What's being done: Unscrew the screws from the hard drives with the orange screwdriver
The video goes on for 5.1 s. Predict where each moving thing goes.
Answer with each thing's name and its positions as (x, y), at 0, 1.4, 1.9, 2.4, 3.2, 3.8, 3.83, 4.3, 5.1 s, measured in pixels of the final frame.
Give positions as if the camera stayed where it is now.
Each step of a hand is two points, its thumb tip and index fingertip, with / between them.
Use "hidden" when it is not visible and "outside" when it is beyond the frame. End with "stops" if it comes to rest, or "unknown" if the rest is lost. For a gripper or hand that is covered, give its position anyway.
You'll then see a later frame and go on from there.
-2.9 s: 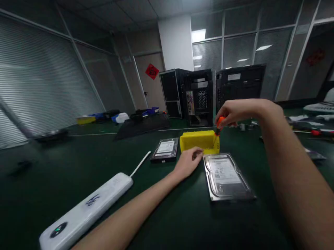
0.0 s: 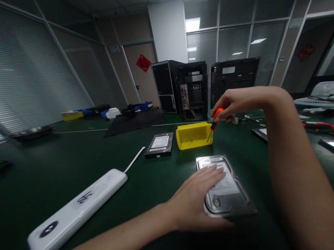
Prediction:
orange and black screwdriver: (214, 124) (213, 124) (212, 125) (211, 126) (211, 124) (212, 125) (211, 125) (212, 125) (197, 131)
left hand: (232, 237)/(228, 175) (201, 234)/(201, 200) (201, 216)/(199, 209) (199, 201)/(198, 195) (194, 175)/(194, 174) (196, 138)/(194, 140) (196, 138)/(193, 140) (196, 139)/(194, 140) (187, 155)/(190, 150)
right hand: (216, 121)/(215, 122) (214, 119)/(215, 119) (212, 119)/(213, 120) (213, 120)/(213, 121) (212, 120)/(212, 121) (211, 121)/(211, 123) (211, 121)/(211, 123) (211, 122)/(210, 123) (203, 134)/(196, 135)

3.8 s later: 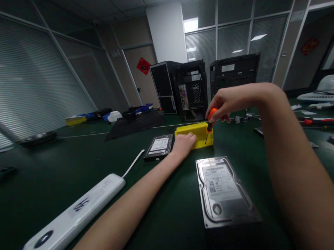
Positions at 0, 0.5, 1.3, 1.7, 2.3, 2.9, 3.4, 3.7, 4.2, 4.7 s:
orange and black screwdriver: (210, 126) (210, 125) (196, 132) (194, 133) (190, 136) (188, 135) (189, 133) (196, 123) (203, 120) (202, 121)
left hand: (195, 139)/(193, 141) (195, 141)/(194, 141) (186, 157)/(189, 152) (186, 157)/(190, 152) (186, 157)/(190, 152) (186, 157)/(190, 152) (186, 157)/(189, 152) (189, 156)/(191, 150) (201, 157)/(204, 155) (201, 156)/(205, 158)
right hand: (209, 121)/(210, 123) (209, 122)/(209, 123) (202, 135)/(195, 136) (199, 136)/(192, 136) (190, 137)/(184, 135) (188, 136)/(184, 133) (190, 133)/(185, 131) (195, 114)/(194, 115) (197, 98)/(203, 108) (194, 104)/(200, 111)

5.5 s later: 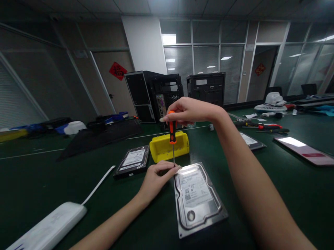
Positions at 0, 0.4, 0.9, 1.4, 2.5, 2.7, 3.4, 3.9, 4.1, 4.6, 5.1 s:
orange and black screwdriver: (173, 136) (173, 136) (170, 139) (170, 144) (216, 140) (214, 141) (212, 146) (199, 145) (202, 142) (209, 143) (208, 145)
silver hard drive with white label: (197, 197) (197, 197) (197, 197) (197, 197) (197, 197) (198, 210) (198, 212) stops
left hand: (179, 169)/(181, 171) (178, 168)/(180, 167) (178, 169)/(181, 169) (179, 169)/(182, 168) (201, 161)/(205, 164) (202, 165)/(207, 168) (203, 168)/(208, 171) stops
right hand: (165, 123)/(173, 126) (164, 122)/(173, 126) (158, 131)/(166, 129) (161, 139)/(161, 131) (216, 133)/(217, 119) (215, 134)/(215, 119) (211, 139)/(211, 121) (194, 142)/(193, 126) (196, 137)/(194, 123) (207, 136)/(206, 122) (205, 139)/(204, 124)

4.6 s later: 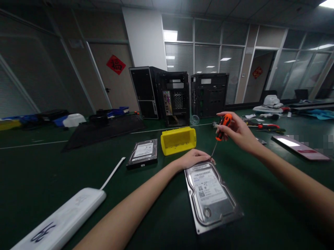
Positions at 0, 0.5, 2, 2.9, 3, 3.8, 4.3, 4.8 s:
orange and black screwdriver: (221, 134) (219, 136) (225, 128) (224, 129) (223, 129) (223, 130) (227, 130) (221, 136)
left hand: (211, 158)/(214, 162) (211, 158)/(215, 163) (204, 148)/(209, 153) (204, 148)/(208, 154) (203, 148)/(207, 154) (201, 146)/(206, 154) (208, 150)/(214, 158) (211, 156)/(214, 162)
right hand: (219, 128)/(218, 116) (217, 130)/(216, 118) (228, 121)/(230, 115) (226, 122)/(230, 116) (226, 123)/(230, 116) (225, 124)/(228, 116) (228, 120)/(229, 113) (220, 129)/(220, 118)

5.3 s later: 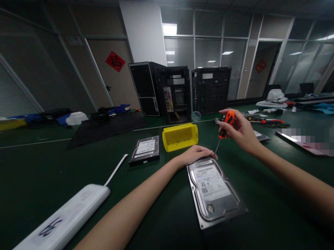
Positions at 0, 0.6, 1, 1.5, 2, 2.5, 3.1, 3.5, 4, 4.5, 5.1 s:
orange and black screwdriver: (223, 132) (222, 132) (219, 133) (215, 132) (215, 132) (218, 132) (216, 133) stops
right hand: (221, 125)/(221, 113) (219, 127)/(218, 116) (215, 128)/(213, 114) (210, 130)/(207, 111) (211, 130)/(209, 109) (218, 125)/(219, 111) (216, 125)/(212, 111) (214, 128)/(212, 114) (213, 128)/(210, 114) (218, 120)/(209, 109) (215, 126)/(213, 113)

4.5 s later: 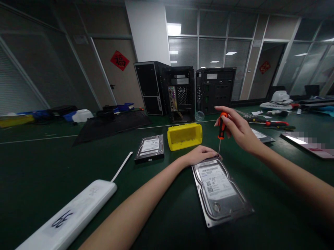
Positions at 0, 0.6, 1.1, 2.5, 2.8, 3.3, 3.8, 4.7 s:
right hand: (225, 120)/(216, 109) (221, 125)/(220, 113) (224, 123)/(219, 114) (221, 126)/(219, 112) (223, 123)/(221, 108) (220, 124)/(217, 109) (214, 128)/(213, 116) (217, 124)/(214, 114)

